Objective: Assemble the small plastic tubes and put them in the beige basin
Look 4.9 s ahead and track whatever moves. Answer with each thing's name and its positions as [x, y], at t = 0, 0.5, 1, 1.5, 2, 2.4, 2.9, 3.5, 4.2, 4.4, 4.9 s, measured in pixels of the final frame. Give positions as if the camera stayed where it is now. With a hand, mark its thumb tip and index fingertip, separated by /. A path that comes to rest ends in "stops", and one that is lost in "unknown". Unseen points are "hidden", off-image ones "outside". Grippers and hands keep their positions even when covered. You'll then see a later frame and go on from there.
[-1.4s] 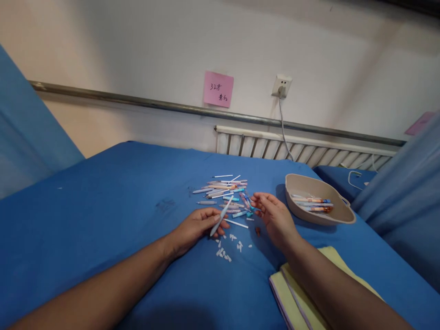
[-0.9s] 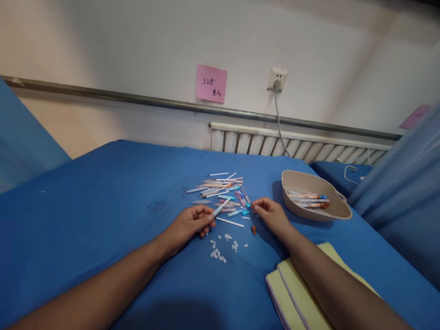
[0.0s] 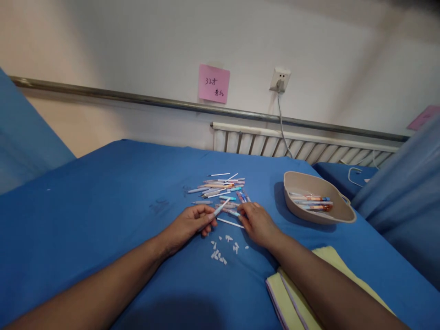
grey pen barrel with white refill: [219, 211] [220, 213] [222, 221] [224, 225] [221, 222] [221, 223] [218, 225] [219, 215] [205, 214] [205, 214] [210, 212]
light blue pen tube: [236, 214] [242, 209] [239, 214] [236, 222] [234, 221] [235, 221] [234, 224] [230, 209] [215, 200] [216, 202] [217, 204]
small brown cap: [255, 231] [255, 231] [255, 231] [255, 231] [255, 231] [255, 231] [255, 231] [255, 231] [255, 231] [253, 228] [249, 220]
left hand: [217, 215]/[217, 217] [218, 219]/[218, 220] [222, 225]/[222, 226] [222, 229]/[225, 228] [221, 219]/[222, 223] [221, 220]/[221, 223] [223, 229]/[222, 221] [221, 223]/[222, 223] [210, 212]/[212, 210] [211, 213]/[213, 212] [216, 216]/[217, 216]
right hand: [241, 218]/[237, 212] [248, 206]/[245, 210] [245, 209]/[241, 213] [237, 223]/[230, 221] [237, 223]/[232, 220] [238, 223]/[232, 221] [237, 227]/[232, 223] [248, 214]/[247, 207] [255, 219]/[250, 217] [253, 225]/[247, 220] [249, 224]/[246, 223]

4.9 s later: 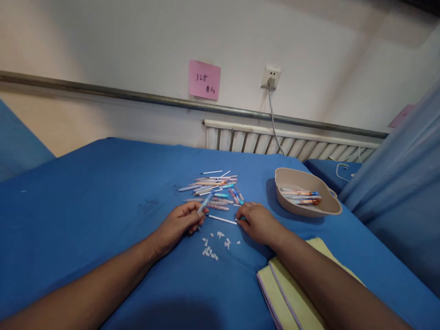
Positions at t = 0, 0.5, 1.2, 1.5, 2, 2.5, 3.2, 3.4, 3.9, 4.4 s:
grey pen barrel with white refill: [200, 210] [207, 214] [212, 220] [210, 223] [210, 222] [211, 222] [213, 224] [211, 216] stops
light blue pen tube: [206, 201] [215, 208] [223, 216] [223, 218] [225, 216] [225, 216] [224, 219] [220, 210] stops
small brown cap: [241, 216] [237, 209] [235, 212] [234, 211] [238, 209] [237, 212] [236, 204] [250, 224] stops
small teal cap: [242, 218] [242, 218] [242, 218] [242, 218] [242, 218] [242, 218] [242, 218] [242, 218] [242, 213] [242, 202]
left hand: [206, 213]/[208, 214] [211, 219]/[209, 226] [213, 224]/[214, 231] [213, 226]/[214, 230] [212, 225]/[213, 230] [212, 225]/[213, 230] [214, 227]/[215, 234] [212, 222]/[213, 226] stops
right hand: [241, 221]/[238, 220] [239, 214]/[236, 210] [237, 213]/[233, 214] [238, 213]/[230, 213] [241, 211]/[238, 216] [239, 213]/[237, 217] [239, 210]/[236, 208] [243, 211]/[245, 211] [245, 215]/[239, 211] [242, 205]/[243, 202]

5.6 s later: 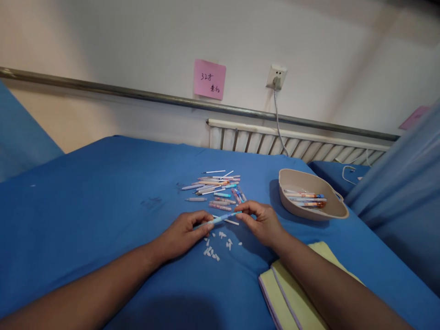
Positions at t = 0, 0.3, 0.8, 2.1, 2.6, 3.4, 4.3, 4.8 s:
grey pen barrel with white refill: [214, 222] [215, 222] [218, 221] [315, 190] [310, 198] [306, 196] [305, 205] [305, 205]
light blue pen tube: [228, 216] [228, 217] [231, 217] [325, 190] [318, 200] [320, 197] [317, 205] [317, 205]
small teal cap: [239, 213] [238, 213] [242, 214] [335, 190] [327, 201] [333, 197] [324, 206] [324, 206]
left hand: [213, 225]/[214, 230] [214, 226]/[215, 232] [218, 225]/[219, 231] [311, 196]/[305, 193] [309, 205]/[301, 197] [305, 191]/[300, 189] [204, 206]/[201, 209] [206, 213]/[207, 214]
right hand: [238, 216]/[235, 212] [237, 216]/[234, 213] [226, 230]/[232, 193] [223, 242]/[222, 239] unknown

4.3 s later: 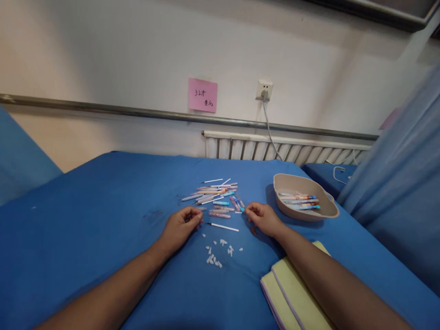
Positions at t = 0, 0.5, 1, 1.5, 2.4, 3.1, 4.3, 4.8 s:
thin white pen refill: [223, 226] [223, 226] [223, 230] [224, 224] [229, 213] [248, 196] [243, 199] [241, 200]
bunch of tiny white plastic pieces: [217, 254] [217, 254] [217, 254] [217, 254] [217, 254] [238, 247] hidden hidden
left hand: [205, 215]/[202, 218] [208, 222]/[208, 222] [209, 228]/[215, 224] [210, 224]/[213, 225] [191, 207]/[192, 206] [248, 239]/[254, 229] [230, 242]/[228, 245] [236, 250]/[237, 251]
right hand: [246, 211]/[246, 215] [243, 217]/[242, 220] [243, 218]/[242, 220] [242, 216]/[242, 220] [239, 217]/[237, 218] [248, 200]/[246, 203] [245, 204]/[245, 206] [244, 204]/[244, 207]

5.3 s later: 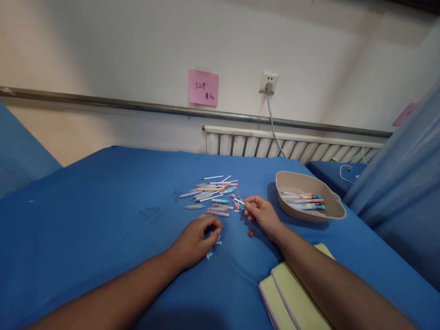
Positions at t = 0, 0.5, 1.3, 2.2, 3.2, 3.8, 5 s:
thin white pen refill: [239, 201] [239, 201] [238, 204] [235, 210] [235, 214] [227, 223] [229, 222]
translucent grey pen barrel: [195, 207] [195, 207] [194, 208] [204, 211] [210, 215] [213, 224] [210, 228]
left hand: [220, 233]/[224, 236] [190, 196]/[190, 196] [191, 209]/[192, 207] [206, 214]/[207, 210] [212, 220]/[211, 216] [219, 228]/[219, 224] [213, 231]/[217, 232]
right hand: [244, 203]/[244, 204] [245, 202]/[246, 204] [246, 205]/[245, 206] [244, 208]/[243, 209] [240, 212]/[238, 212] [234, 221]/[229, 218] [235, 219]/[236, 227]

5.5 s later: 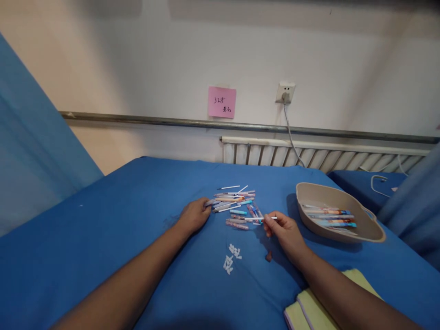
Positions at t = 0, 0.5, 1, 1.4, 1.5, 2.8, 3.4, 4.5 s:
translucent grey pen barrel: hidden hidden [226, 196] [218, 191] [217, 196] [224, 214] stops
left hand: [211, 208]/[212, 209] [214, 205]/[213, 207] [227, 202]/[227, 202] [228, 196]/[225, 202] [227, 200]/[226, 207] [234, 217]/[229, 220] stops

